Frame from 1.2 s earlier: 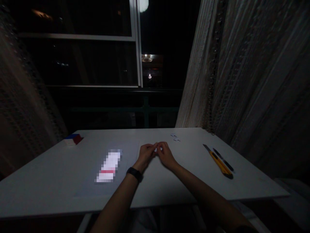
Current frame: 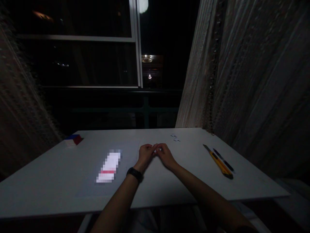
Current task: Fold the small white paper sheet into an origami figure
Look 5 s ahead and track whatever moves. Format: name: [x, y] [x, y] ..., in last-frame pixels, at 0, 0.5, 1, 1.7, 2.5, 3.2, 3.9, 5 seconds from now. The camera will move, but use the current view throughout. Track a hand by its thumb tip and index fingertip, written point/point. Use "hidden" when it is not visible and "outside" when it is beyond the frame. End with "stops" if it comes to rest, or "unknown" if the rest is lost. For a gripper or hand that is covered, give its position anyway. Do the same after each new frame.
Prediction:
small white folded paper: [156, 150] [160, 147] [161, 147] [159, 145] [159, 146] [157, 147] [159, 151] [159, 149]
right hand: [157, 149]/[157, 149] [157, 149]/[159, 146] [159, 149]/[163, 145] [161, 149]/[164, 143] [160, 150]/[162, 145] [159, 146]/[160, 140] [160, 146]/[160, 147] [159, 144]/[157, 148]

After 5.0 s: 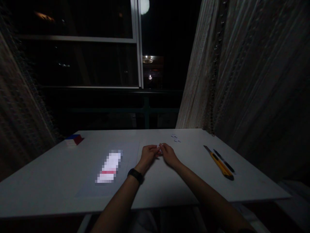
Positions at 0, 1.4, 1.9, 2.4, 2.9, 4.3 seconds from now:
right hand: [160, 145]/[158, 149] [162, 144]/[158, 144] [161, 144]/[159, 142] stops

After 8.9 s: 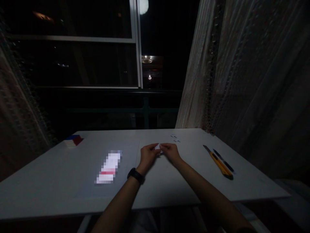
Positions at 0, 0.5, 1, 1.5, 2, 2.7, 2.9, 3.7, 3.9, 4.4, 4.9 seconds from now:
small white folded paper: [158, 148] [158, 148] [162, 150] [160, 153] [161, 154] [162, 146] [161, 146] [161, 149] stops
left hand: [161, 150]/[159, 145] [160, 151]/[158, 145] [160, 147]/[158, 147] [160, 148]/[157, 150] [161, 148]/[159, 150] [164, 152]/[161, 150] [163, 153]/[160, 151] [165, 155]/[160, 157] stops
right hand: [160, 146]/[159, 146] [160, 147]/[159, 147] [162, 147]/[163, 148] [160, 152]/[162, 152] [160, 152]/[162, 150] [162, 147]/[164, 149] [161, 147]/[162, 149] [159, 148]/[160, 149] [163, 144]/[161, 149] [160, 149]/[162, 149] [161, 149]/[165, 151]

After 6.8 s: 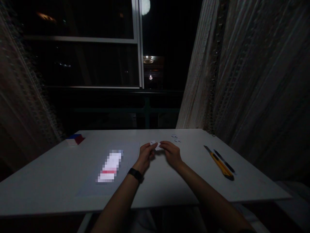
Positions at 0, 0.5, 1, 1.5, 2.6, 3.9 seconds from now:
left hand: [158, 144]/[155, 147] [158, 144]/[156, 145] [160, 145]/[156, 146] [162, 150]/[159, 147] [162, 148]/[160, 151] [162, 150]/[160, 154]
right hand: [165, 148]/[159, 147] [163, 147]/[159, 147] [160, 146]/[160, 146] stops

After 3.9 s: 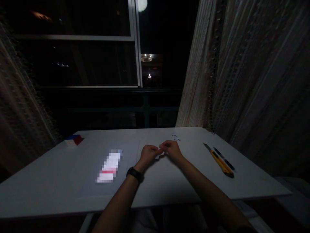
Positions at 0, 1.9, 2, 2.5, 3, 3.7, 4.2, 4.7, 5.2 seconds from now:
small white folded paper: [160, 150] [163, 149] [164, 150] [165, 152] [166, 156] [167, 157] [166, 159] [166, 157] [167, 155]
left hand: [163, 150]/[160, 154] [165, 151]/[163, 154] [165, 150]/[164, 155] [164, 148]/[165, 156] [167, 151]/[168, 158] unknown
right hand: [159, 146]/[161, 148] [162, 145]/[162, 141] [163, 145]/[162, 143] [163, 145]/[165, 145] [165, 151]/[165, 149] [166, 153]/[167, 153] [168, 157]/[167, 155] [165, 154]/[167, 153] [166, 150]/[166, 149]

